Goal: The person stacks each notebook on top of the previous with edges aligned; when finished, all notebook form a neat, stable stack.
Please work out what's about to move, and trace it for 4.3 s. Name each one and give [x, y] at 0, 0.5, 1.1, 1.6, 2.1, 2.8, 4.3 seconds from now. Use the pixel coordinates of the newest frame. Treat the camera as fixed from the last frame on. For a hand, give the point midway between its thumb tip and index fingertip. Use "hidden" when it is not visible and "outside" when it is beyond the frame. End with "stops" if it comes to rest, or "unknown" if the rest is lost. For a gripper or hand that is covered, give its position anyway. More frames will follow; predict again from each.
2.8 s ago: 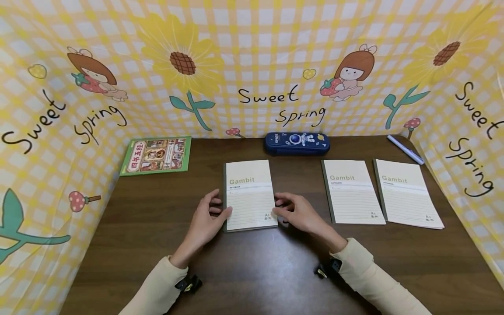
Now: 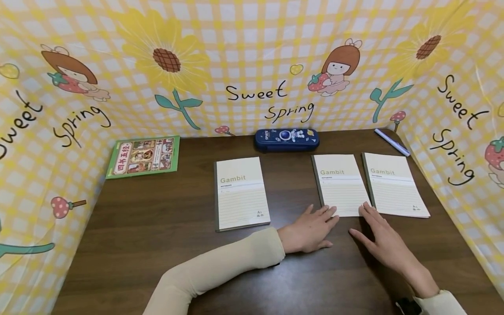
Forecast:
cream Gambit notebook: [341, 185] [335, 187] [323, 189] [316, 190] [316, 190] [316, 190] [324, 199]
left hand: [326, 230] [320, 232] [308, 236] [300, 238] [304, 232] [296, 204] [290, 208]
right hand: [344, 217] [336, 221] [321, 227] [314, 229] [316, 224] [331, 205] [338, 211]

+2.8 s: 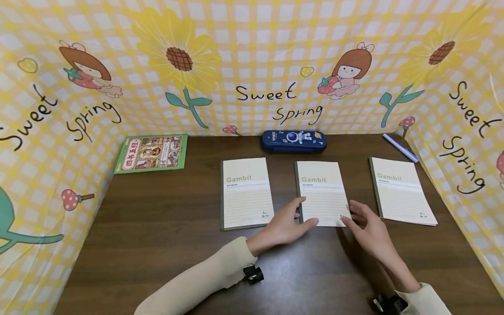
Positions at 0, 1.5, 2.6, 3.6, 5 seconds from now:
cream Gambit notebook: [322, 192] [330, 202] [297, 194] [261, 190] [247, 192]
left hand: [301, 206] [295, 209] [262, 208] [227, 207] [215, 207]
right hand: [336, 208] [343, 214] [310, 207] [275, 200] [260, 201]

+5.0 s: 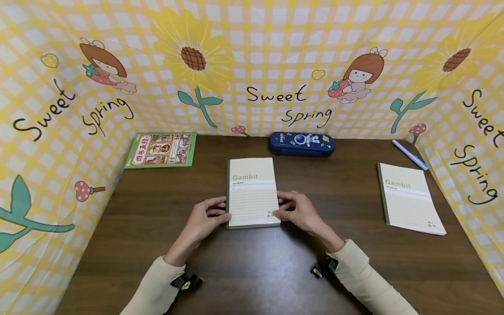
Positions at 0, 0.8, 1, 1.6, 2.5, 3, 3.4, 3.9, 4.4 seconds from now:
left hand: [221, 205] [221, 205] [220, 204] [221, 204] [238, 200] [265, 202] [298, 211] [340, 223] [375, 225]
right hand: [265, 202] [266, 203] [267, 203] [266, 203] [304, 204] [329, 209] [346, 212] [367, 214] [399, 219]

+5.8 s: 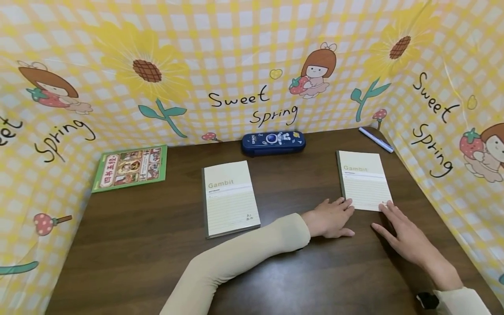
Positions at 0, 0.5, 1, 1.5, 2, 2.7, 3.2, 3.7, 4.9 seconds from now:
cream Gambit notebook: [363, 180] [347, 182] [335, 183] [335, 183] [336, 183] [334, 185] [332, 191] [328, 194] [279, 190]
left hand: [345, 220] [327, 222] [316, 223] [319, 217] [311, 192] [304, 189] [301, 192] [296, 196] [247, 204]
right hand: [365, 213] [348, 217] [336, 220] [342, 210] [353, 199] [350, 203] [347, 207] [342, 211] [296, 207]

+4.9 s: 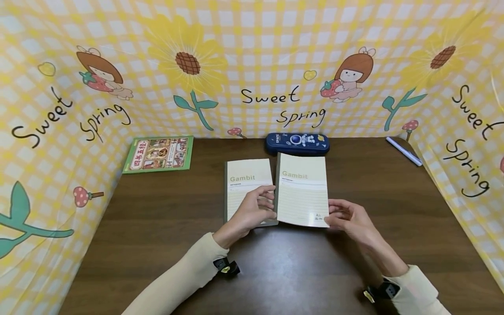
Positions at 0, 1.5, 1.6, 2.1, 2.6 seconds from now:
cream Gambit notebook: [302, 190] [253, 190] stops
left hand: [268, 200] [220, 205] stops
right hand: [316, 210] [269, 205] stops

